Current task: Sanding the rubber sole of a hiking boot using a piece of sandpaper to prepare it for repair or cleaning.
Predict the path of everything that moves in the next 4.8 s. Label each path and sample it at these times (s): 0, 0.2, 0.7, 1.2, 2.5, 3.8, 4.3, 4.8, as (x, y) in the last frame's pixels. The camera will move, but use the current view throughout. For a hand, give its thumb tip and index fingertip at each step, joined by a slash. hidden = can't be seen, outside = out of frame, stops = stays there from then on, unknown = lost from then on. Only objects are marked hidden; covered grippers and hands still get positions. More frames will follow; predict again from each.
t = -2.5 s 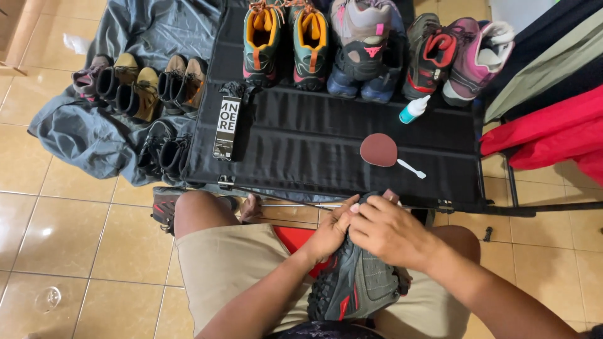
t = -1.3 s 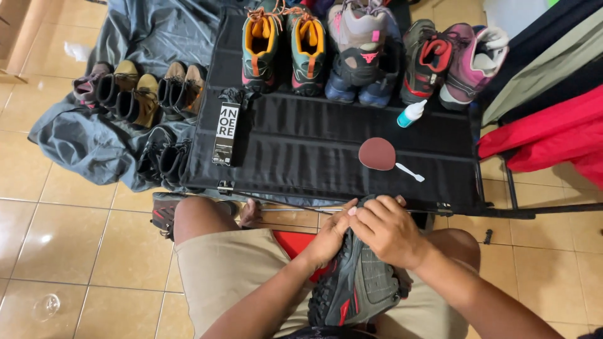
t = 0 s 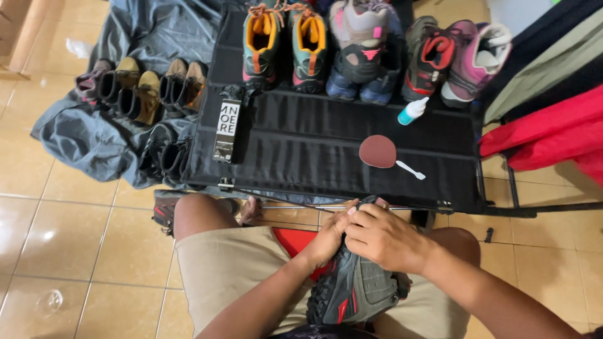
gray hiking boot with red accents and black sole: (356, 273) (358, 270) (358, 273) (361, 267) (357, 263) (327, 224) (375, 239) (373, 256)
folded sandpaper piece with white backing: hidden hidden hidden (366, 234) (401, 187) (350, 169) (377, 188) (378, 206)
left hand: (353, 206)/(360, 197) (355, 206)/(362, 196) (354, 207)/(362, 198) (358, 219)/(361, 204) (348, 207)/(354, 194) (325, 179)/(328, 160) (351, 215)/(328, 175) (345, 249)/(337, 173)
right hand: (348, 241)/(355, 239) (363, 214)/(366, 218) (354, 242)/(354, 245) (385, 223)/(374, 235) (432, 195)/(410, 186) (367, 170)/(350, 164) (374, 187)/(371, 183) (378, 195)/(375, 193)

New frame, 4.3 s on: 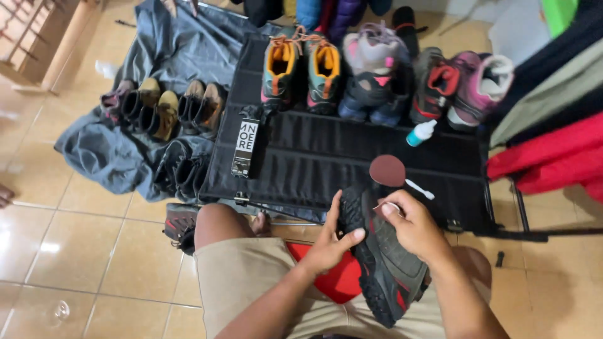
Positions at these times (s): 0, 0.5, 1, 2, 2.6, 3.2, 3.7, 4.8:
gray hiking boot with red accents and black sole: (384, 256) (383, 272) (373, 272) (372, 273) (374, 275) (373, 274) (370, 273) (370, 269)
folded sandpaper piece with white backing: (386, 206) (388, 222) (391, 251) (384, 250) (383, 245) (386, 247) (381, 260) (379, 258)
left hand: (362, 231)/(339, 193) (356, 264)/(348, 191) (362, 257)/(351, 201) (364, 257)/(356, 205) (368, 261)/(360, 209) (367, 262)/(359, 205) (365, 254)/(357, 202) (361, 248)/(353, 195)
right hand: (384, 205)/(380, 201) (389, 212)/(385, 209) (380, 246)/(380, 246) (374, 247)/(377, 246) (373, 243)/(375, 243) (375, 245)/(376, 246) (374, 250)/(380, 257) (373, 254)/(380, 260)

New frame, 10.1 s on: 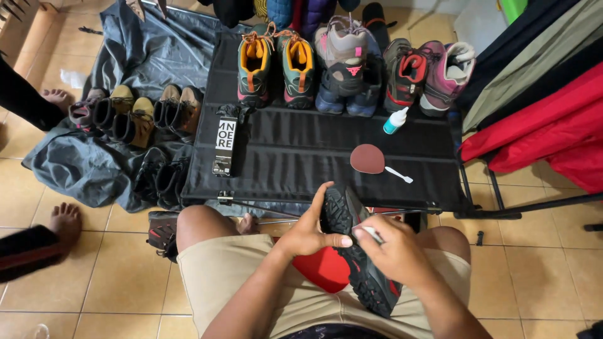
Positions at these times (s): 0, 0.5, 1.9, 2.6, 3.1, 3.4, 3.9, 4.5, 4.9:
folded sandpaper piece with white backing: (370, 233) (366, 252) (367, 225) (365, 226) (365, 233) (363, 236) (360, 243) (371, 234) (370, 240)
left hand: (349, 241)/(334, 182) (346, 219)/(329, 185) (345, 220)/(336, 184) (346, 220)/(338, 183) (346, 220)/(338, 184) (344, 220)/(335, 184) (342, 217)/(333, 183) (350, 243)/(338, 183) (346, 239)/(334, 183)
right hand: (359, 232)/(362, 232) (362, 253)/(367, 254) (360, 223)/(364, 222) (359, 223)/(363, 223) (357, 230)/(363, 231) (356, 239)/(362, 237) (358, 246)/(367, 247) (363, 236)/(361, 229) (366, 256)/(367, 254)

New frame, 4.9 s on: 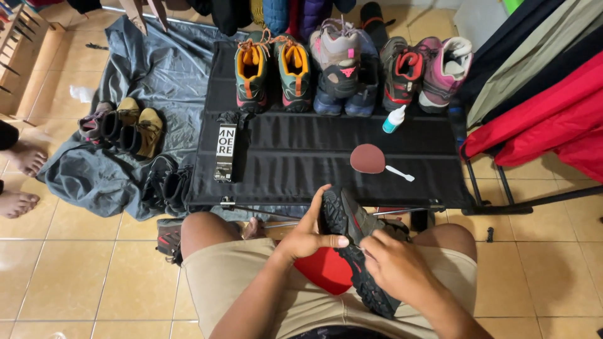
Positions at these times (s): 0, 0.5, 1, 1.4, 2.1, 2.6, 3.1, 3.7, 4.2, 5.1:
folded sandpaper piece with white backing: (370, 242) (370, 249) (371, 247) (372, 246) (378, 235) (380, 234) (377, 239) (384, 237) (364, 223) (367, 225)
left hand: (346, 241)/(333, 185) (345, 242)/(331, 186) (347, 242)/(334, 184) (348, 241)/(335, 185) (348, 239)/(335, 184) (349, 240)/(335, 184) (348, 238)/(334, 184) (339, 217)/(334, 185) (342, 218)/(333, 185) (345, 220)/(338, 185)
right hand: (368, 257)/(368, 255) (369, 251)/(363, 250) (371, 248)/(366, 250) (368, 248)/(365, 250) (373, 236)/(370, 237) (374, 236)/(370, 235) (370, 239)/(368, 238) (373, 238)/(371, 239) (355, 223)/(354, 224) (360, 224)/(359, 231)

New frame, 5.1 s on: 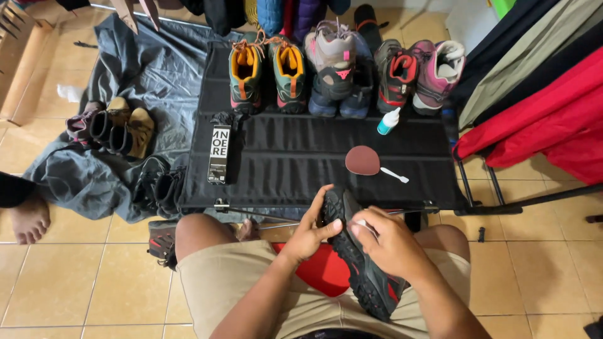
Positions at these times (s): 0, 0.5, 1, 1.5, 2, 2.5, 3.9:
gray hiking boot with red accents and black sole: (363, 256) (361, 257) (373, 248) (371, 235) (356, 230) (339, 241) (334, 251)
folded sandpaper piece with white backing: (364, 226) (354, 224) (408, 208) (416, 164) (413, 174) stops
left hand: (341, 221)/(335, 186) (341, 222)/(334, 186) (341, 219)/(336, 180) (345, 222)/(339, 180) (321, 201)/(331, 164) (342, 212)/(325, 185) (335, 217)/(323, 185)
right hand: (356, 225)/(356, 232) (353, 225)/(351, 229) (397, 212)/(392, 204) (406, 159)/(422, 146) (363, 210)/(355, 207) (361, 220)/(369, 233) (356, 215)/(337, 205)

